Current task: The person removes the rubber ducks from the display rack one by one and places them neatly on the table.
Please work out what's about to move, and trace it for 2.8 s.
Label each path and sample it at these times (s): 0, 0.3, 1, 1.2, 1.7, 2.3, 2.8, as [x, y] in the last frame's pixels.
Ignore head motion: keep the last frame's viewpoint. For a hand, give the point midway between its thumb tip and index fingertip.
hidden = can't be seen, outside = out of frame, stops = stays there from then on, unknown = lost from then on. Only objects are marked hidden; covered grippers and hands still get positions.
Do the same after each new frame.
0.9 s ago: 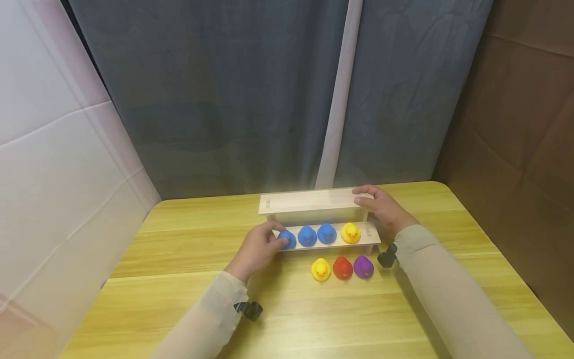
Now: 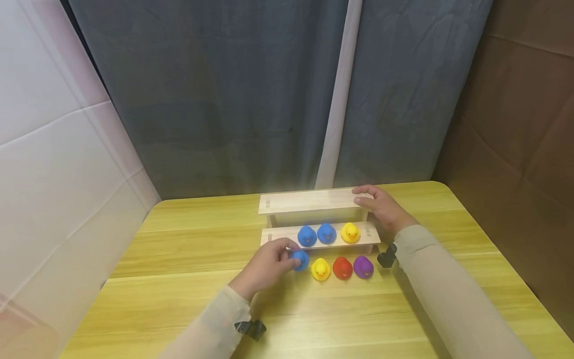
left hand: [288, 256] [289, 260] [288, 267] [288, 267] [288, 268] [290, 253] [296, 235]

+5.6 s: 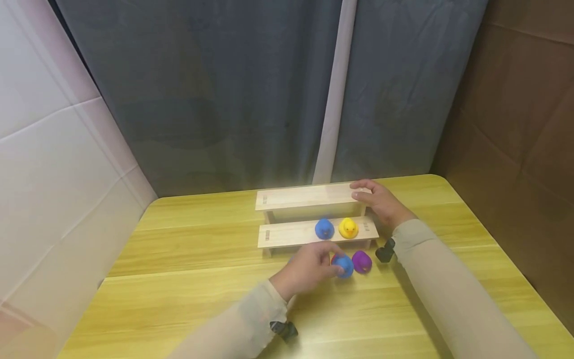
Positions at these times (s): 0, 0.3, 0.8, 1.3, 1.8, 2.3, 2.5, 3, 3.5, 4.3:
blue rubber duck: [343, 266] [347, 272] [352, 277] [356, 283] stops
left hand: [332, 264] [336, 268] [342, 274] [345, 280] [347, 283] [347, 284] [347, 284] [345, 270] [323, 240] [314, 224]

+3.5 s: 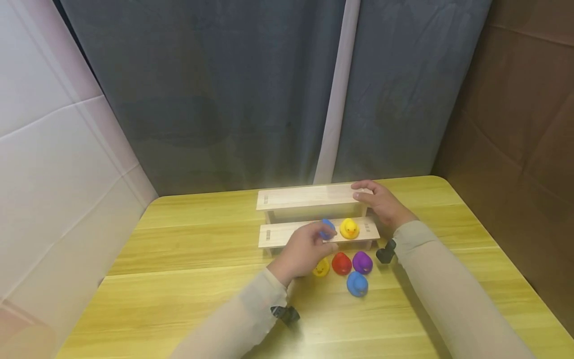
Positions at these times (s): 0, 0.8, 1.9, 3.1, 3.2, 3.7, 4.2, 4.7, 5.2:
blue rubber duck: [326, 228] [325, 230] [325, 230] [332, 239] [333, 239] [333, 248] [333, 256] [335, 264] [335, 277]
left hand: [324, 240] [315, 224] [315, 225] [320, 235] [321, 236] [322, 244] [323, 252] [324, 262] [324, 273]

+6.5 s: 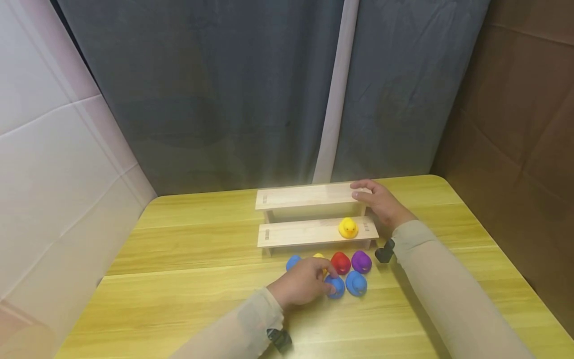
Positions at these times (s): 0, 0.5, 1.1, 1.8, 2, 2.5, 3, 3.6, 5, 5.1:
yellow rubber duck: [348, 227] [348, 227] [348, 227] [348, 227] [348, 227] [348, 228] [349, 228] [347, 228] [333, 247] [332, 248]
left hand: [324, 285] [322, 284] [321, 263] [327, 231] [331, 226] [337, 224] [338, 223] [337, 223] [321, 243] [320, 245]

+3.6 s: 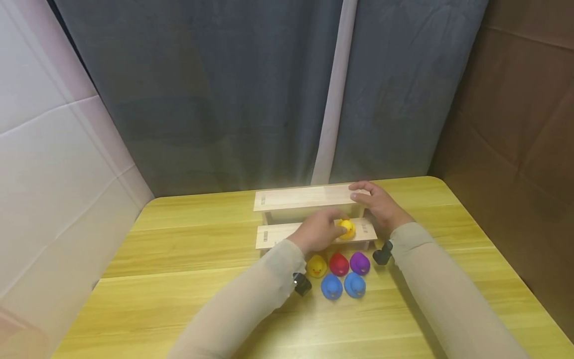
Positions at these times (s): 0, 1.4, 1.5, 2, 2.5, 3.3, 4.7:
yellow rubber duck: [345, 229] [332, 249] [331, 250] [327, 256] [322, 262] [313, 273] [307, 289]
left hand: [335, 224] [319, 245] [318, 246] [315, 252] [311, 257] [302, 269] [297, 286]

